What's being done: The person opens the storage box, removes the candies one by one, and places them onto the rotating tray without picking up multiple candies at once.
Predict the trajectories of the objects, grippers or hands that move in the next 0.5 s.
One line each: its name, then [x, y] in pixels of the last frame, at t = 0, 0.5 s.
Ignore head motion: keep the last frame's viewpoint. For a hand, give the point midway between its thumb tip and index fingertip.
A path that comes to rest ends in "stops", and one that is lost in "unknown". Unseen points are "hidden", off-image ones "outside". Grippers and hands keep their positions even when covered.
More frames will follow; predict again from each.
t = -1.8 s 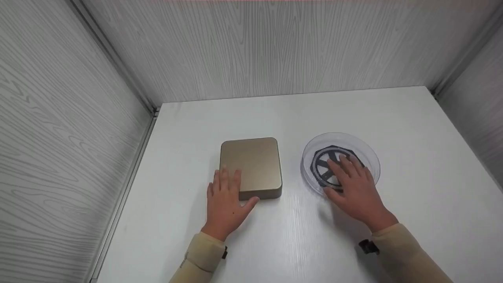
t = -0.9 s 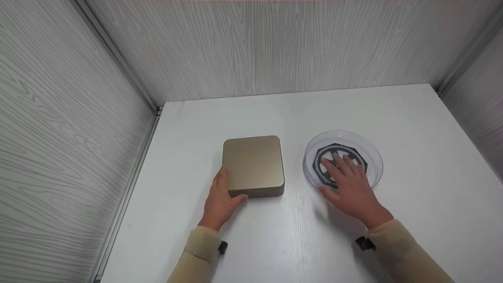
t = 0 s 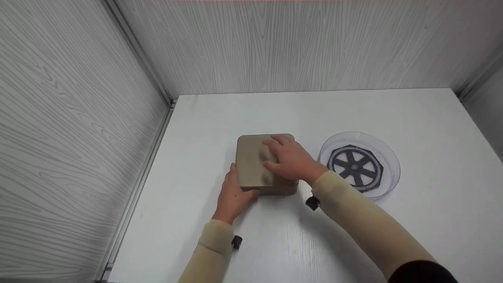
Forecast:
right hand: [260, 148] [243, 134]

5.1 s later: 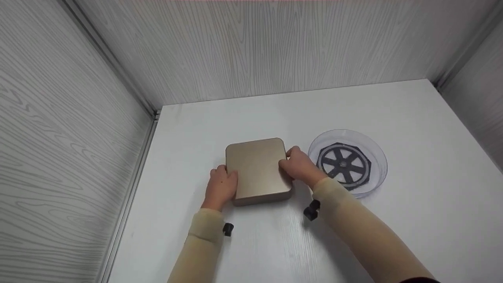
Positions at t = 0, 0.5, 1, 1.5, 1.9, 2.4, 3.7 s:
square gold tin lid: [258, 168] [252, 167] [215, 174] [180, 184] [186, 188] [189, 189] [191, 190]
left hand: [226, 164] [220, 165] [183, 173] [151, 180] [159, 184] [166, 189] unknown
right hand: [282, 157] [276, 153] [238, 158] [202, 178] [199, 190] [204, 196] unknown

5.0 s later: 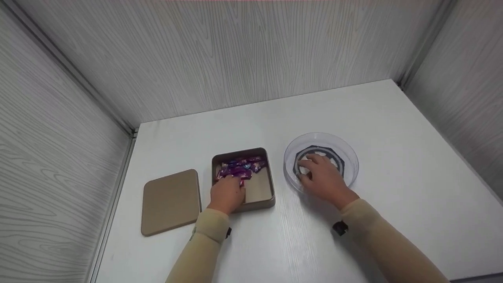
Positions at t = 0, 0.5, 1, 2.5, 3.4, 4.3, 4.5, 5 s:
pink wrapped candy: [241, 184] [243, 187] hidden [276, 181] [316, 162] hidden hidden hidden
left hand: [238, 182] [235, 181] [241, 176] [270, 180] [248, 183] [232, 179] [233, 178] [243, 177]
right hand: [297, 165] [296, 165] [294, 163] [277, 177] [313, 159] [293, 164] [289, 167] [288, 169]

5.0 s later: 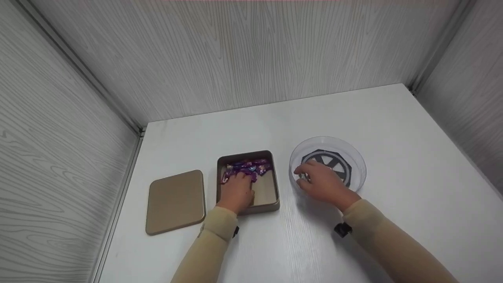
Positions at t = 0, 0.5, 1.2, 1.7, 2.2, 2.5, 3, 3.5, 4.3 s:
purple wrapped candy: [251, 177] [253, 189] [250, 182] [261, 183] [280, 190] [284, 190] [319, 163] [331, 163] hidden
left hand: [248, 179] [246, 183] [248, 180] [262, 180] [275, 187] [277, 187] [261, 185] [247, 184] unknown
right hand: [293, 173] [293, 174] [291, 175] [279, 179] [275, 186] [280, 186] [317, 161] [329, 157] unknown

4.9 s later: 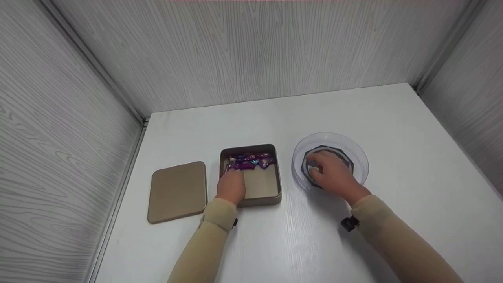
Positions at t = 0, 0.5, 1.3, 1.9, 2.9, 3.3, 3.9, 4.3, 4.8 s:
blue-purple wrapped candy: hidden hidden [270, 183] [283, 184] [331, 162] [332, 165] hidden hidden hidden
left hand: [237, 177] [238, 175] [265, 178] [279, 179] [260, 181] [252, 179] [244, 170] [241, 169] [241, 174]
right hand: [305, 159] [302, 162] [281, 175] [280, 182] [328, 158] [329, 160] [317, 162] [309, 164] [307, 166]

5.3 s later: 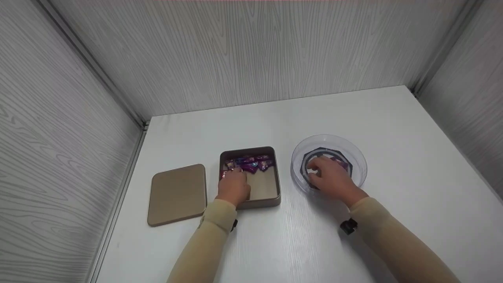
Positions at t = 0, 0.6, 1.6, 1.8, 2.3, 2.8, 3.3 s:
blue-purple wrapped candy: hidden hidden [258, 174] [270, 181] [285, 180] stops
left hand: [241, 178] [242, 181] [258, 172] [267, 175] [277, 176] [280, 175] [283, 176]
right hand: [305, 168] [305, 168] [296, 173] [290, 176] [283, 179] [284, 178] [288, 178]

